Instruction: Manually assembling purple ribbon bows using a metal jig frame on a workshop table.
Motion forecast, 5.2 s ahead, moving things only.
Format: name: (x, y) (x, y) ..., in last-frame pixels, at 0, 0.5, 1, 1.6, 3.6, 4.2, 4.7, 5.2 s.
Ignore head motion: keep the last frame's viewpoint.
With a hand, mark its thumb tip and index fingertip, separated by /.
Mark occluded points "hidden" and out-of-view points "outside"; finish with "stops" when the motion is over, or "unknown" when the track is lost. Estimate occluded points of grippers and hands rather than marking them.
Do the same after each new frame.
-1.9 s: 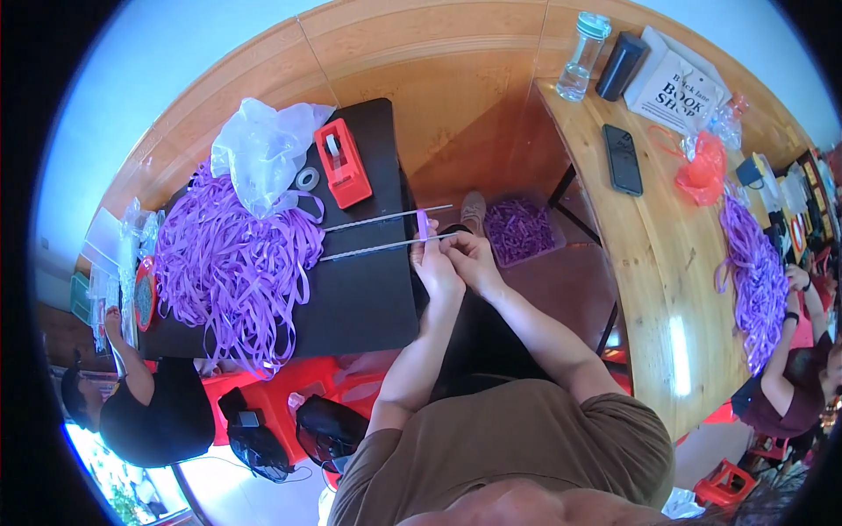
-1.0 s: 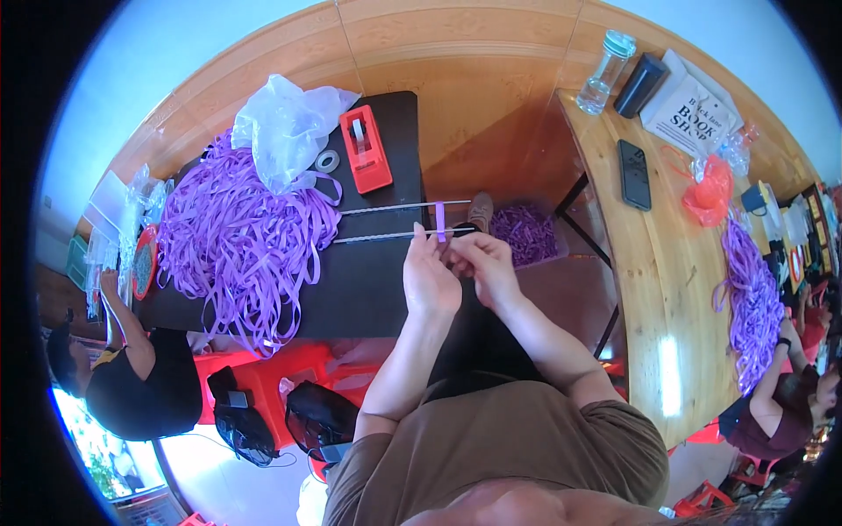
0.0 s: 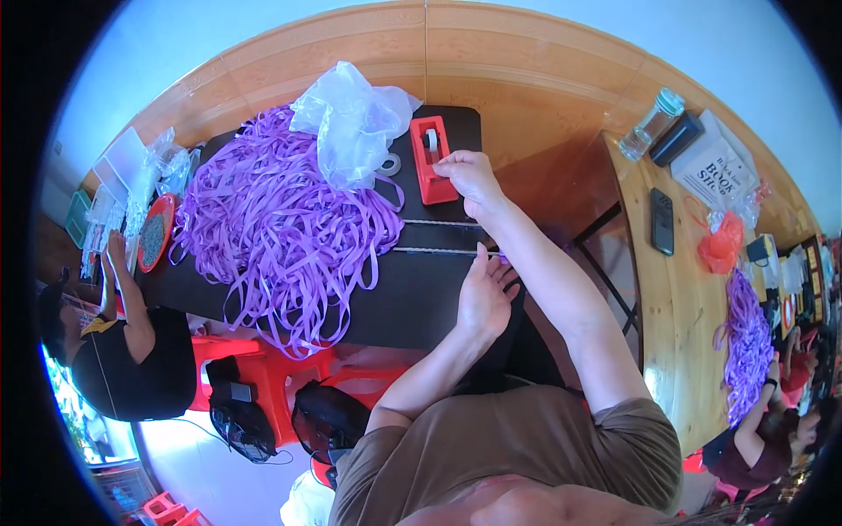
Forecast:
left hand: (477, 247)/(508, 254) (478, 254)/(501, 242) (475, 250)/(507, 251) (473, 255)/(505, 256) (480, 254)/(508, 255) (476, 260)/(506, 259) stops
right hand: (431, 166)/(433, 169) (440, 190)/(442, 196) (456, 200)/(459, 201) (506, 244)/(512, 247) (505, 250)/(515, 249) (526, 236)/(514, 246) (517, 246)/(508, 243) (521, 242)/(512, 246)

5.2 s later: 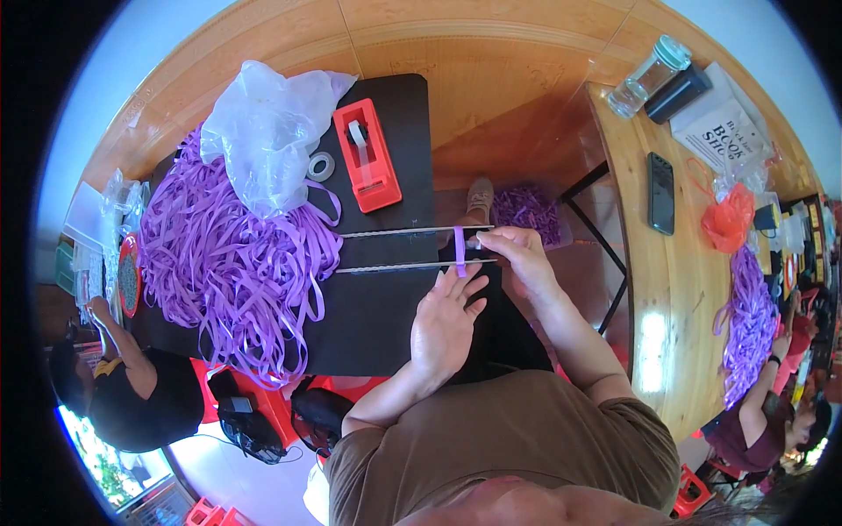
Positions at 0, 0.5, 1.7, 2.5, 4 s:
right hand: (486, 238)/(476, 241) (482, 244)/(475, 244) (453, 246)/(444, 241) (461, 240)/(460, 205) (483, 237)/(498, 189)

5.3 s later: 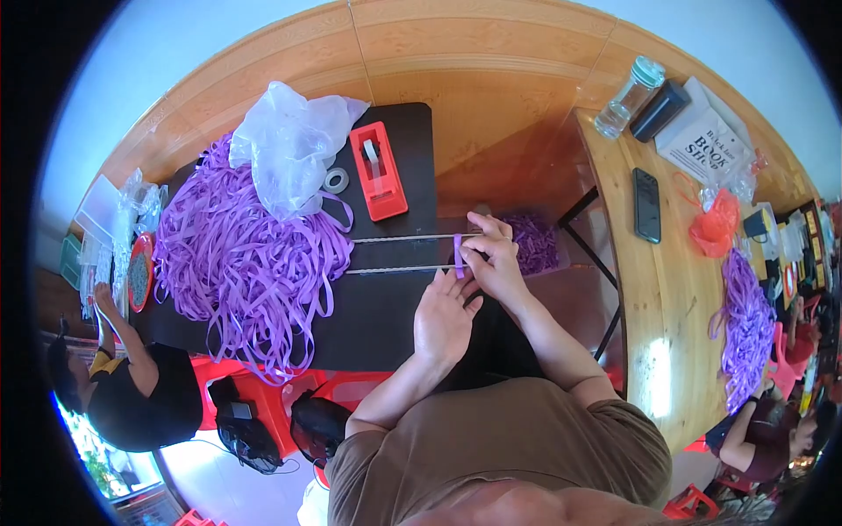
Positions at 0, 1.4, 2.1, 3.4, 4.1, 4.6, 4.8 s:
purple ribbon: (458, 255) (483, 256) hidden hidden hidden hidden hidden
purple ribbon: hidden hidden hidden (480, 311) (568, 331) (594, 290) (586, 312)
pile of purple ribbons: (251, 252) (251, 252) (251, 252) (226, 241) (230, 247) (253, 256) (253, 256)
left hand: (433, 275)/(467, 267) (463, 297)/(475, 277) (480, 345)/(492, 325) (272, 254)/(261, 228) (281, 263)/(259, 233) (527, 310)/(533, 293) (522, 317)/(528, 316)
right hand: (464, 254)/(464, 250) (480, 242)/(482, 232) (550, 209)/(552, 198) (573, 333)/(564, 323) (624, 336)/(618, 334) (674, 322)/(663, 320) (685, 298)/(677, 295)

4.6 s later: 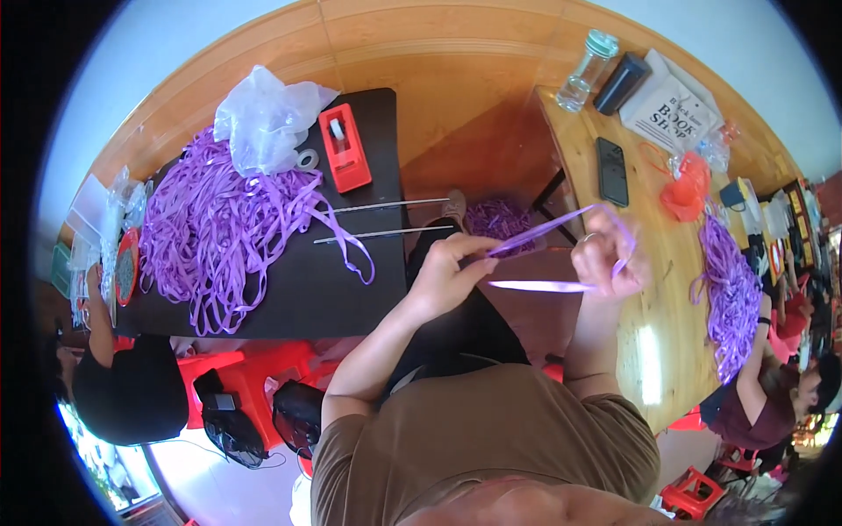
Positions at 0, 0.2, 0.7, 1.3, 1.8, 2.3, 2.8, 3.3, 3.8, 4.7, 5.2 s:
purple ribbon: (553, 237) (548, 261) (485, 265) (477, 284) (485, 265) (485, 270) (486, 257) (474, 235) (455, 248) (475, 252) (474, 275)
left hand: (490, 267)/(496, 250) (485, 272)/(491, 271) (489, 274)/(497, 267) (478, 272)/(483, 283) (475, 280)/(480, 270) (473, 270)/(480, 270) (477, 267)/(487, 270) (433, 231)/(454, 232) (413, 200)/(426, 185) (440, 222)/(452, 218) (465, 263)/(469, 276)
right hand: (638, 259)/(626, 257) (652, 243)/(642, 239) (516, 283)/(509, 243) (496, 277)/(494, 264) (496, 276)/(494, 270) (490, 272)/(489, 262) (503, 244)/(501, 237) (521, 238)/(521, 236) (499, 308)/(494, 294) (507, 288)/(508, 272) (483, 269)/(478, 260)

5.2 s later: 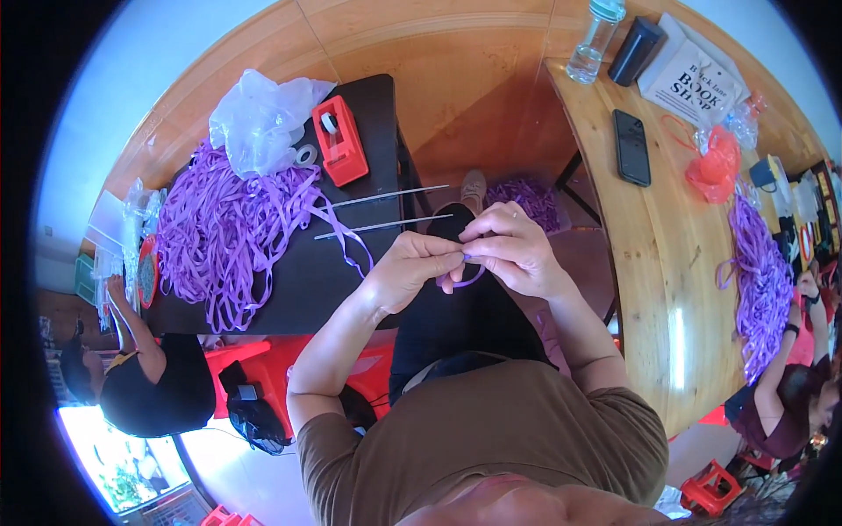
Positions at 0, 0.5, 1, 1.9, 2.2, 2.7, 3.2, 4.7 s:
purple ribbon: (470, 268) (471, 274) (470, 265) (470, 267) (472, 267) (472, 267) (475, 262) (442, 266)
left hand: (459, 256)/(465, 269) (461, 272)/(465, 272) (462, 258)/(459, 248) (464, 269)/(461, 262) (466, 271)/(462, 263) (466, 275)/(463, 267) (467, 268)/(465, 252) (405, 255)/(429, 249)
right hand: (478, 262)/(471, 252) (477, 269)/(476, 264) (478, 252)/(475, 249) (481, 260)/(480, 254) (482, 260)/(480, 255) (482, 262)/(480, 257) (491, 256)/(485, 241) (474, 260)/(475, 257)

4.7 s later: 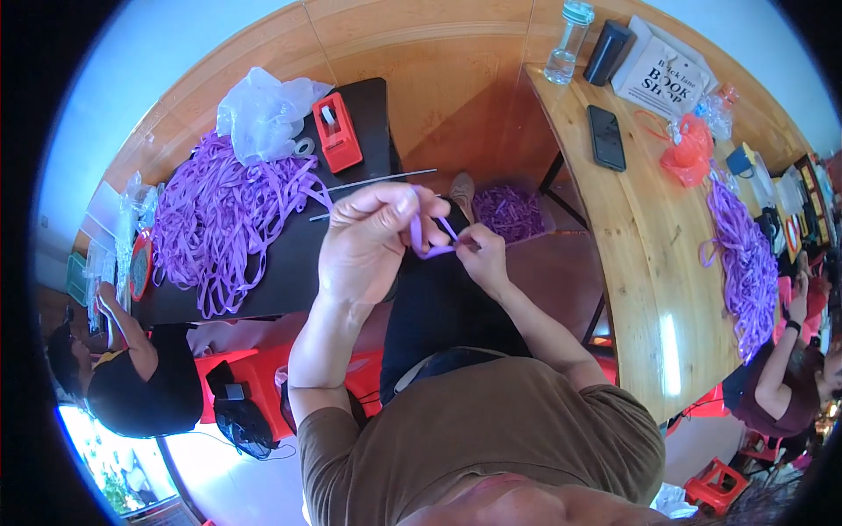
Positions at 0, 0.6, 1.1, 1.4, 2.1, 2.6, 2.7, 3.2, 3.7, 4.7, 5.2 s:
purple ribbon: (432, 237) (430, 221) (441, 233) (456, 230) (469, 267) (465, 278) (462, 281) (464, 279) (472, 269) (429, 193) (424, 208)
left hand: (400, 197)/(421, 193) (402, 187)/(396, 142) (399, 181)/(401, 156) (415, 198)/(423, 180) (457, 268)/(470, 257) (460, 266)/(470, 260) (459, 266)/(468, 262) (462, 271)/(464, 279) (464, 266)/(465, 270) (432, 213)/(430, 201) (428, 222)/(428, 213)
right hand: (461, 245)/(463, 242) (471, 303)/(468, 299) (482, 303)/(480, 298) (498, 283)/(496, 279) (480, 264)/(469, 251) (477, 263)/(472, 256) (474, 265)/(471, 259) (474, 270)/(474, 258) (481, 263)/(479, 243) (432, 170)/(424, 165) (413, 192)/(409, 191)

